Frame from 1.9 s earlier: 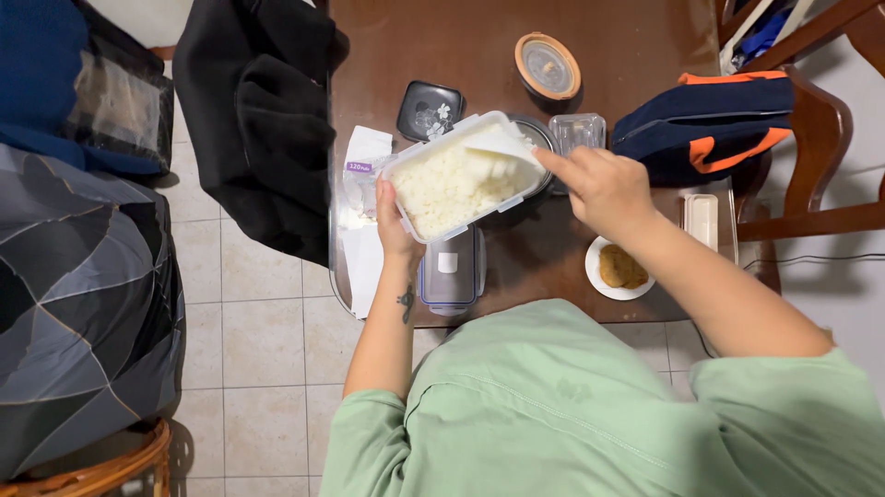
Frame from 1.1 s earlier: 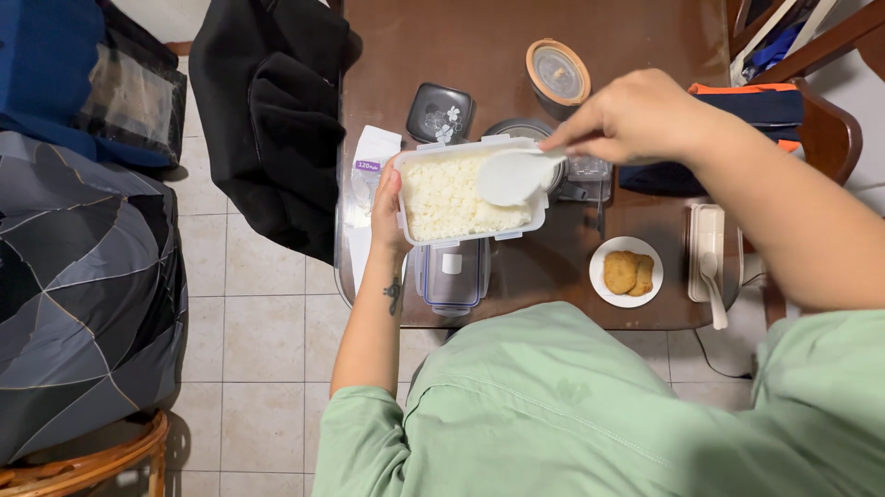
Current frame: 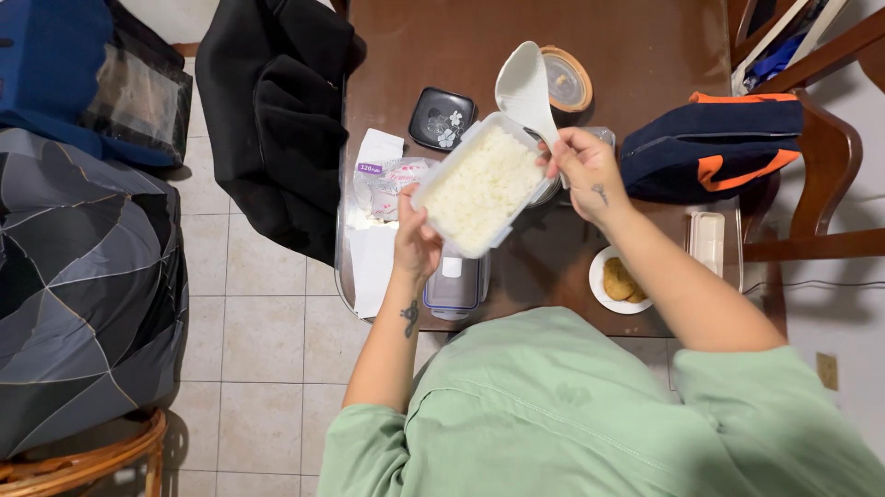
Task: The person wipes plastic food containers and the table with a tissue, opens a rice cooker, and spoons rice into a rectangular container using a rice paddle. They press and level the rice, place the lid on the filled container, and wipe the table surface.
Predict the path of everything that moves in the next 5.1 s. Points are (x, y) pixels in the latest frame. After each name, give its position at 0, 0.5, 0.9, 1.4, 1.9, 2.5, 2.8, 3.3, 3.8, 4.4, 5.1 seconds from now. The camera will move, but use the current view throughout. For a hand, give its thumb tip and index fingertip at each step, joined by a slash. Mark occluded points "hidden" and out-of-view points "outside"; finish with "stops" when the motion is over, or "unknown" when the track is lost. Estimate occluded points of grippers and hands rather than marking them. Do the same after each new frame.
rectangular plastic container of rice: (483, 185) (497, 216) (477, 196) (488, 202) (476, 200) (480, 206) (459, 191) (489, 190) (433, 202) (433, 208) (434, 215)
white rice paddle: (530, 98) (489, 87) (492, 178) (478, 179) (498, 239) (508, 187) (533, 150) (560, 107) (542, 143) (544, 169) (526, 180)
left hand: (419, 206)/(422, 185) (463, 228)/(469, 201) (448, 219)/(441, 180) (458, 223)/(453, 180) (446, 221)/(448, 182) (451, 226)/(452, 185) (439, 221)/(422, 179) (427, 210)/(434, 198) (400, 247)/(396, 221) (408, 256)/(394, 230) (410, 259)/(394, 233)
right hand: (555, 144)/(543, 145) (524, 131)/(511, 123) (525, 199)/(515, 183) (513, 192)/(503, 176) (536, 242)/(521, 229) (563, 175)/(538, 166) (531, 196)/(537, 191) (555, 162)/(563, 158) (579, 160)/(564, 146) (570, 183)/(564, 181) (537, 206)/(538, 177)

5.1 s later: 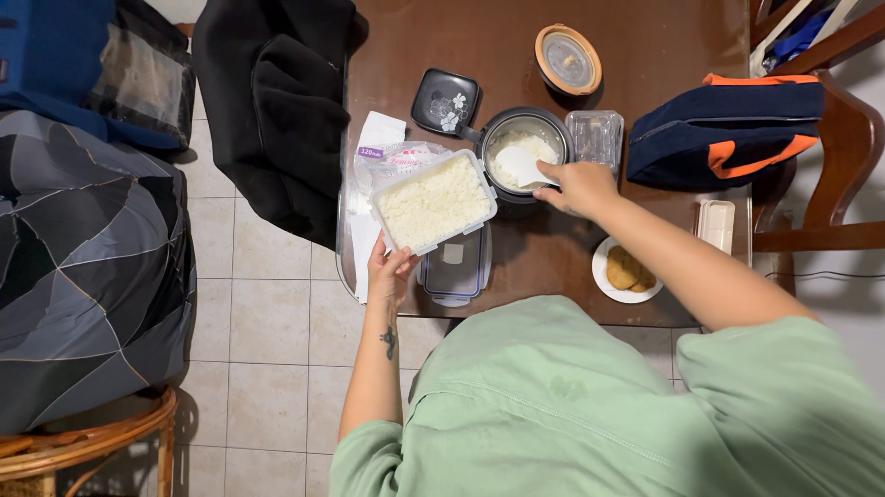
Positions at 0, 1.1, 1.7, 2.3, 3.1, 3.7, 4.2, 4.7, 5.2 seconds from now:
rectangular plastic container of rice: (433, 203) (435, 175) (486, 168) (475, 171) (482, 168) (481, 169) (493, 187) (492, 174) (466, 167)
white rice paddle: (527, 167) (560, 120) (506, 160) (505, 172) (509, 155) (467, 199) (510, 184) (454, 181) (486, 156)
left hand: (408, 248)/(392, 221) (402, 225)/(392, 199) (443, 221)/(428, 191) (440, 224)/(424, 193) (451, 227)/(429, 195) (442, 222)/(427, 190) (434, 221)/(435, 192) (450, 223)/(433, 194) (436, 225)/(415, 194)
right hand: (538, 194)/(539, 164) (598, 139)/(585, 123) (556, 177)/(534, 156) (554, 194)/(530, 177) (541, 181)/(527, 164) (516, 213)/(491, 200) (589, 187)/(541, 176) (513, 213)/(473, 185) (533, 192)/(504, 161)

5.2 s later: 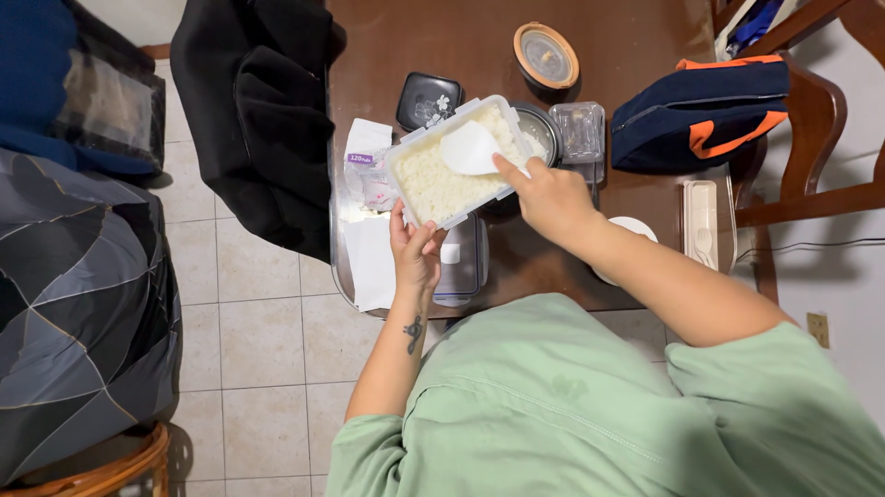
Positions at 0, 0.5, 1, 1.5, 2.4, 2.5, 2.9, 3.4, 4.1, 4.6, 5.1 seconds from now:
rectangular plastic container of rice: (458, 164) (447, 171) (450, 183) (466, 187) (500, 211) (504, 212) (524, 190) (510, 225) (543, 262) (556, 253) (556, 253)
white rice paddle: (477, 152) (486, 155) (462, 183) (449, 186) (486, 199) (486, 195) (521, 170) (581, 176) (595, 153) (594, 149) (546, 96)
left hand: (431, 223)/(408, 195) (427, 226)/(399, 198) (401, 206)/(400, 179) (405, 181)/(419, 163) (433, 173)/(448, 178) (441, 174)/(454, 180) (450, 180)/(462, 175) (451, 247)/(452, 228) (498, 257)/(503, 242) (498, 227)/(495, 229) (444, 160)/(449, 154)
right hand: (526, 185)/(495, 155) (512, 187)/(504, 166) (506, 203)/(483, 186) (498, 208)/(475, 194) (524, 187)/(516, 180) (522, 185)/(519, 176) (549, 172)/(559, 163) (627, 179)/(624, 168) (626, 174)/(618, 168) (623, 180)/(616, 167) (563, 155)/(558, 123)

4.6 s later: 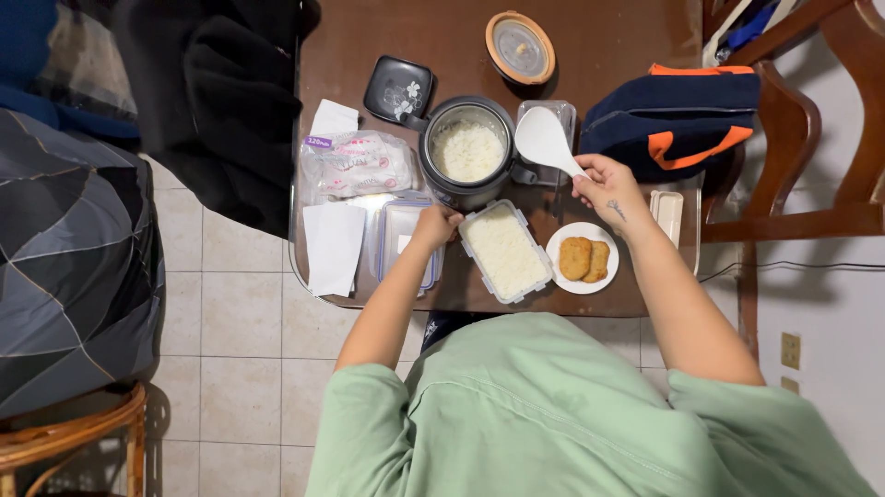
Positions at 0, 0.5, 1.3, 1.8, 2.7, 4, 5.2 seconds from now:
white rice paddle: (549, 145) (505, 94) (413, 109) (406, 100) stops
round black rice cooker lid with orange inner rim: (520, 48) (520, 48) (520, 48) (520, 31) (474, 137) (474, 130) (473, 99)
left hand: (459, 219)/(458, 220) (396, 146)/(403, 140) (407, 113)/(401, 114) (399, 83)/(399, 91) (434, 131)/(427, 121) (435, 127)/(426, 106) (452, 105)/(435, 58)
right hand: (574, 179)/(569, 165) (510, 149)/(508, 115) (542, 82)/(545, 63) (532, 74)/(529, 62) (525, 140)/(522, 138) (507, 155)/(529, 134) (482, 105)/(506, 61)

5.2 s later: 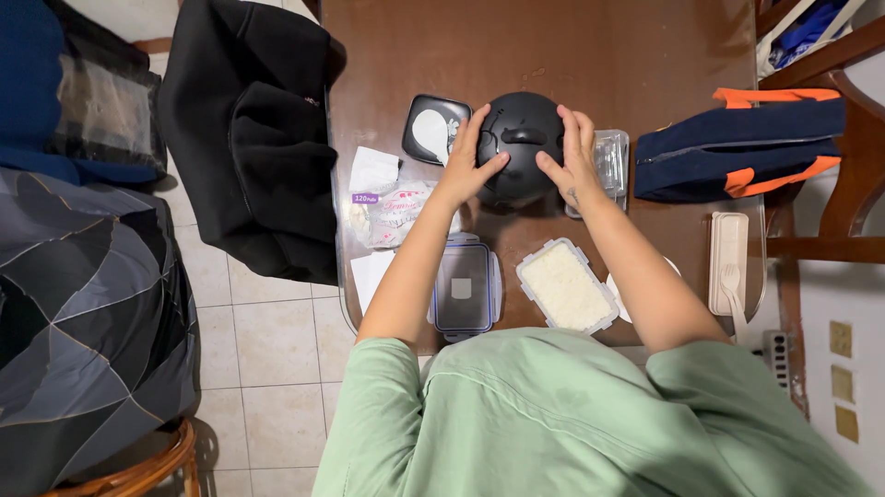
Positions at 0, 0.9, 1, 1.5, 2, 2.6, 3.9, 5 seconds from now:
rectangular plastic container of rice: (566, 287) (566, 287) (566, 287) (566, 287) (566, 287) (564, 291) (620, 308) (564, 300)
round black rice cooker lid with orange inner rim: (521, 144) (524, 137) (526, 136) (519, 101) stops
small black rice cooker body: (520, 179) (520, 172) (523, 172) (513, 145) stops
white folded tissue: (373, 170) (373, 170) (373, 170) (373, 170) (383, 140) (524, 219) (495, 206) (516, 252)
left hand: (507, 159)/(485, 109) (512, 157)/(491, 102) (515, 152)/(490, 102) (417, 130)/(408, 116) (387, 158)/(380, 157) (512, 228)/(526, 214) (533, 223)/(503, 199) (508, 264)/(507, 245)
right hand: (538, 158)/(563, 111) (551, 149)/(580, 122) (553, 146)/(582, 118) (559, 100)/(597, 68) (597, 200)/(615, 174) (603, 285)/(604, 271) (668, 325)/(670, 322) (606, 313)/(606, 314)

